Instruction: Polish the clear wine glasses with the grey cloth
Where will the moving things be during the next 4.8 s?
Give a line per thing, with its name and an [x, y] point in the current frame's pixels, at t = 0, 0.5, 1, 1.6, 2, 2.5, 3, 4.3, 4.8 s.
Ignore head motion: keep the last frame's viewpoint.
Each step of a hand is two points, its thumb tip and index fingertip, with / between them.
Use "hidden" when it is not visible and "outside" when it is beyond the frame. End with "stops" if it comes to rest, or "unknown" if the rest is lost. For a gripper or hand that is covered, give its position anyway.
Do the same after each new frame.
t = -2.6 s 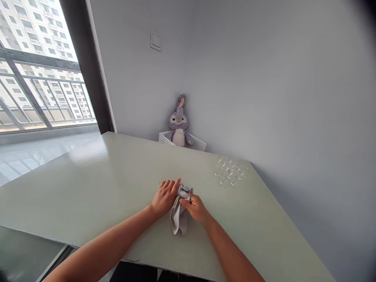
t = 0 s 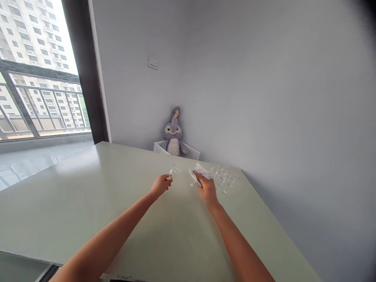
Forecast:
grey cloth: [200, 174] [183, 173] [180, 181] [171, 180] [179, 189] [176, 179] [180, 181] [178, 201] [180, 196]
clear wine glass: [173, 172] [174, 178] [176, 180] [173, 169] [175, 172] [166, 173] [173, 183] [175, 189] [222, 189]
left hand: [173, 180]/[173, 180] [174, 187]/[174, 189] [172, 185]/[174, 180] [170, 185]/[172, 175] [171, 177]/[173, 173] [170, 176]/[167, 172] [179, 190]/[175, 177] [181, 194]/[175, 178] [182, 200]/[185, 190]
right hand: [198, 183]/[192, 173] [174, 176]/[174, 181] [182, 167]/[184, 174] [171, 176]/[169, 176] [178, 179]/[173, 183] [171, 183]/[171, 182] [176, 184]/[178, 178] [177, 186]/[176, 184] [213, 195]/[211, 197]

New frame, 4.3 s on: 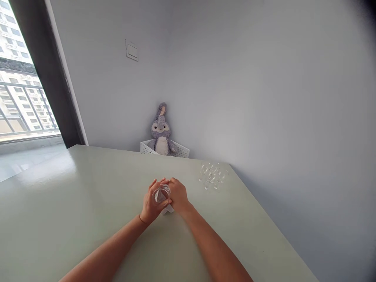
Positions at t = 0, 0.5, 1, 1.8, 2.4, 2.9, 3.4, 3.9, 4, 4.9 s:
grey cloth: [168, 205] [170, 200] [170, 199] [175, 196] [175, 195] [175, 189] [146, 165] [1, 190] outside [197, 220]
clear wine glass: [162, 196] [213, 188] [220, 187] stops
left hand: [171, 198]/[163, 182] [172, 204]/[175, 192] [172, 204]/[175, 193] [167, 187]/[170, 192] [146, 178]/[147, 178] [186, 208]/[184, 192] [154, 173]/[153, 168] [48, 185]/[38, 182] [45, 189]/[33, 187] [199, 266]/[207, 236]
right hand: [166, 189]/[165, 187] [204, 194]/[202, 196] [216, 191]/[216, 201] [181, 202]/[184, 187] [184, 199]/[183, 197] [175, 246]/[169, 246] [176, 238]/[169, 238] [176, 237]/[170, 239] [175, 239]/[169, 240] [181, 209]/[179, 213]

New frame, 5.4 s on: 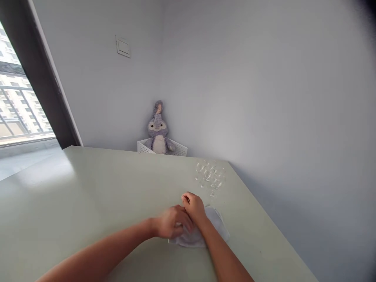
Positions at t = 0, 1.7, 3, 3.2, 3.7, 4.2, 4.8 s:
clear wine glass: [214, 185] [214, 185] [214, 185] [214, 185] [214, 185] [214, 185] [199, 190]
clear wine glass: hidden hidden [145, 169] [119, 169] [96, 167] stops
right hand: [185, 198]/[183, 202] [174, 208]/[174, 213] [173, 209]/[173, 214] [173, 209]/[173, 214] [173, 209]/[173, 215] [232, 188]/[237, 188] [206, 191]/[205, 186]

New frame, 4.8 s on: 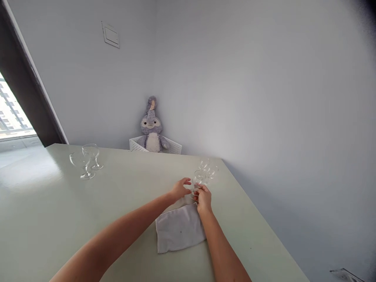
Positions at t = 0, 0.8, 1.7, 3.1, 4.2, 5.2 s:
clear wine glass: [193, 189] [130, 178] [65, 177] stops
clear wine glass: hidden [202, 174] [196, 180] [102, 160] stops
clear wine glass: hidden [203, 169] [203, 169] [203, 169] [150, 175] [99, 169]
left hand: [191, 193]/[191, 181] [137, 182]/[135, 180] [89, 189]/[83, 186] [111, 161]/[110, 162] [141, 222]/[152, 216] [145, 233]/[156, 227]
right hand: [200, 190]/[198, 184] [201, 188]/[198, 183] [192, 191]/[190, 188] [188, 190]/[185, 189] [147, 177]/[148, 175] [122, 182]/[121, 176]

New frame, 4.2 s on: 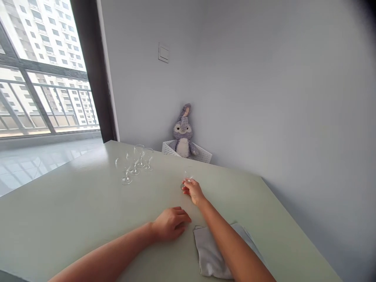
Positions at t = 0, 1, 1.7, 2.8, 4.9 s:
grey cloth: [223, 251] [223, 251] [203, 232] [263, 206] [198, 203]
clear wine glass: [187, 181] [146, 168] [146, 168] [146, 168] [178, 191]
left hand: [182, 228]/[192, 224] [185, 241]/[196, 237] [173, 200]/[179, 198] [167, 195]/[170, 192] [178, 196]/[174, 184]
right hand: [184, 182]/[184, 179] [164, 183]/[163, 177] [188, 231]/[194, 212] [251, 199]/[256, 196] [207, 194]/[200, 195]

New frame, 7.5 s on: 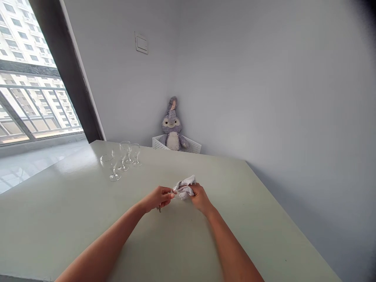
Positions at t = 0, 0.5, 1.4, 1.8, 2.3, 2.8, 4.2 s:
grey cloth: [184, 188] [178, 186] [176, 201] [182, 184] [171, 210] [173, 230] [163, 210]
clear wine glass: [175, 193] [175, 190] [179, 183] [165, 186] [164, 183] [172, 186] [227, 171]
left hand: [175, 195]/[175, 199] [172, 197]/[173, 198] [175, 193]/[178, 182] [169, 183]/[163, 178] [169, 187]/[158, 175] [177, 196]/[169, 177] [151, 182]/[147, 177]
right hand: [189, 192]/[180, 188] [176, 194]/[171, 189] [176, 194]/[172, 195] [179, 195]/[176, 189] [169, 199]/[165, 202] [177, 184]/[175, 184] [163, 211]/[167, 195]

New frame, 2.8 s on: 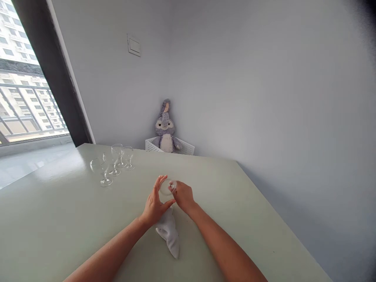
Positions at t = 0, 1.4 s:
grey cloth: [169, 233] [158, 213]
clear wine glass: [167, 188] [220, 172]
left hand: [172, 199]/[164, 179] [145, 185]/[141, 180]
right hand: [172, 186]/[170, 186] [158, 214]/[161, 199]

